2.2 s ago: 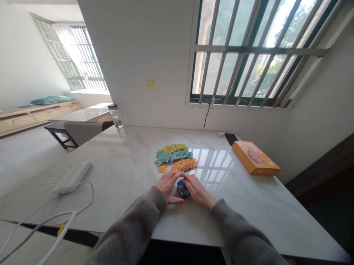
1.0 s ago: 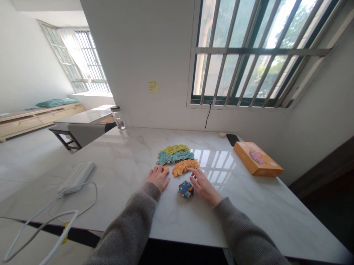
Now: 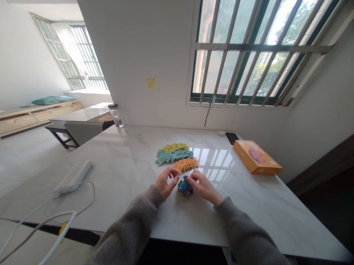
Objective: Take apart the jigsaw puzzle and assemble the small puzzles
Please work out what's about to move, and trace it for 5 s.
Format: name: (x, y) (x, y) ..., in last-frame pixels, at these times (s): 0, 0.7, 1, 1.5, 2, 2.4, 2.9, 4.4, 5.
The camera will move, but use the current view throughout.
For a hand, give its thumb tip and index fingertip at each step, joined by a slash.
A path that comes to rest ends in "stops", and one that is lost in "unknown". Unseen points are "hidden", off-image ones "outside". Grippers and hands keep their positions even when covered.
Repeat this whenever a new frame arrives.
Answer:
blue and green puzzle piece: hidden hidden hidden hidden (188, 188) (182, 186) (179, 186) (166, 191) (166, 191)
dark blue puzzle piece: hidden hidden hidden hidden hidden hidden (183, 194) (174, 196) (175, 197)
left hand: (178, 176)/(178, 175) (175, 176)/(174, 169) (179, 174)/(177, 168) (182, 188)/(183, 175) (189, 198)/(188, 183) (182, 193)/(184, 185) (178, 191)/(181, 186) (169, 197)/(172, 186) (160, 195)/(166, 183)
right hand: (187, 177)/(191, 184) (195, 165)/(192, 159) (191, 165)/(185, 162) (197, 167)/(192, 162) (194, 169)/(190, 163) (194, 174)/(189, 168) (187, 184)/(184, 175) (178, 210)/(173, 208) (183, 215)/(174, 207)

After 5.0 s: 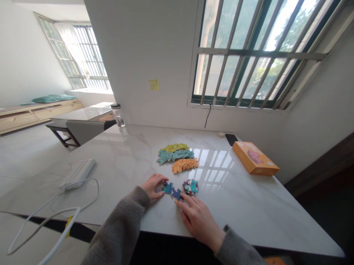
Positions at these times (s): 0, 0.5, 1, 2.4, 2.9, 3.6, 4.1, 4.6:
blue and green puzzle piece: (168, 188) (168, 188) (168, 188) hidden (169, 188) (169, 182) (167, 179) (167, 179)
dark blue puzzle piece: (176, 194) (177, 203) (180, 207) (194, 181) (207, 181) (209, 179) (212, 177) hidden
turquoise and white puzzle piece: (192, 186) (192, 186) (192, 186) (192, 186) (192, 186) (192, 186) (193, 183) (211, 177)
left hand: (162, 192)/(168, 181) (161, 192)/(167, 182) (163, 192)/(168, 183) (188, 189)/(190, 177) (174, 176)/(176, 173) (168, 187)/(170, 180) (172, 181)/(174, 176) (188, 187)/(192, 182)
right hand: (184, 211)/(176, 204) (184, 211)/(182, 206) (184, 216)/(185, 207) (201, 187)/(199, 181) (210, 184)/(207, 182) (207, 183)/(203, 179) (198, 188)/(195, 182) (217, 181)/(213, 178)

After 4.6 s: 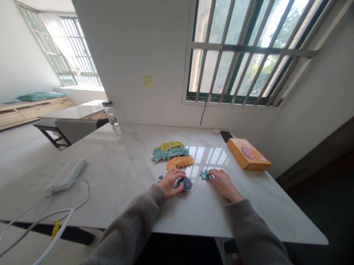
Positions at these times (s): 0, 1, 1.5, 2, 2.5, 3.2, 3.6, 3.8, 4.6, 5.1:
blue and purple puzzle piece: (186, 183) (186, 174) (185, 179) (194, 172) (205, 174) (205, 174) hidden hidden hidden hidden
multicolored puzzle piece: hidden hidden hidden (185, 184) (185, 184) (187, 183) (196, 174) (204, 172) stops
right hand: (211, 178)/(208, 175) (191, 177)/(190, 169) (190, 178)/(187, 170) (199, 179)/(196, 172) (210, 177)/(207, 175) (190, 188)/(187, 182) (201, 179)/(197, 173) (209, 175)/(206, 172) (189, 189)/(187, 184) (191, 187)/(188, 181)

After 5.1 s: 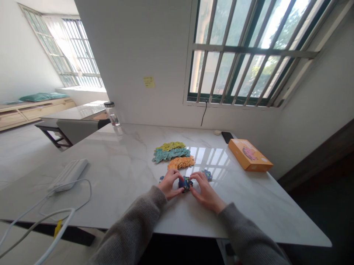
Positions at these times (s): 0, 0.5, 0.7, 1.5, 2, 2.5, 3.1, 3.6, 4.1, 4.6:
navy patterned puzzle piece: (185, 183) (185, 176) (186, 179) (165, 180) (165, 179) hidden hidden hidden hidden hidden
blue and orange puzzle piece: hidden hidden hidden (185, 183) (186, 183) (185, 180) (186, 183) (166, 178) (164, 179) hidden
left hand: (182, 188)/(183, 181) (185, 184)/(182, 178) (183, 187)/(186, 179) (163, 185)/(162, 178) (168, 183)/(169, 178) (180, 184)/(180, 178) (180, 190)/(184, 187) (162, 182)/(163, 178) (167, 184)/(167, 178) (178, 189)/(179, 184)
right hand: (192, 187)/(189, 182) (192, 175)/(191, 168) (192, 174)/(192, 170) (189, 185)/(187, 182) (188, 188)/(188, 182) (190, 184)/(187, 176) (188, 180)/(187, 176) (190, 187)/(186, 185) (189, 184)/(186, 176) (188, 187)/(185, 177)

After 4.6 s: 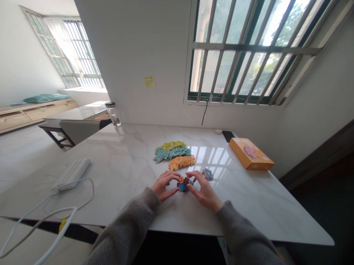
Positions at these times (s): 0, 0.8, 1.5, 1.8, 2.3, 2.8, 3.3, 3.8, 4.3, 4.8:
red and blue puzzle piece: (185, 180) (208, 173) (208, 173) (208, 173) (208, 173) (208, 173) hidden hidden hidden hidden
pink and green patterned puzzle piece: hidden (186, 183) (185, 184) (185, 177) (186, 182) (185, 183) (207, 173) (205, 174) (207, 173) hidden
teal and purple puzzle piece: hidden hidden hidden hidden hidden hidden (186, 183) (186, 183) (187, 182) (206, 172)
right hand: (189, 186)/(186, 175) (212, 176)/(208, 170) (192, 188)/(186, 186) (194, 179)/(192, 172) (189, 181)/(189, 172) (188, 189)/(186, 183) (213, 177)/(211, 172) (209, 183)/(201, 178) (195, 189)/(189, 185) (212, 173)/(207, 168)

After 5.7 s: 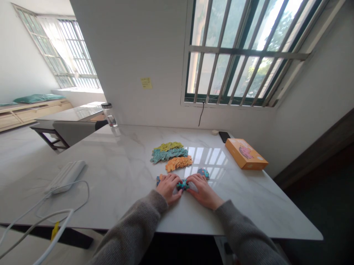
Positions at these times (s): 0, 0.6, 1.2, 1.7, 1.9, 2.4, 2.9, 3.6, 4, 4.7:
turquoise puzzle piece: (183, 185) (196, 173) (200, 173) (204, 173) stops
teal puzzle piece with orange stripe: hidden (183, 184) (183, 185) (183, 180) (187, 180) (185, 180) (175, 179) (162, 180) (165, 180) (165, 181)
left hand: (180, 190)/(182, 185) (180, 187)/(180, 179) (181, 191)/(182, 184) (181, 188)/(181, 180) (181, 190)/(184, 180) (184, 189)/(183, 181) (172, 185)/(175, 177) (158, 186)/(160, 179) (162, 185)/(170, 178) (162, 187)/(167, 181)
right hand: (188, 189)/(187, 185) (200, 177)/(198, 175) (199, 180)/(194, 177) (189, 183)/(187, 175) (192, 179)/(188, 176) (191, 179)/(189, 170) (191, 181)/(188, 172) (190, 184)/(185, 184) (190, 184)/(185, 184) (188, 189)/(182, 182)

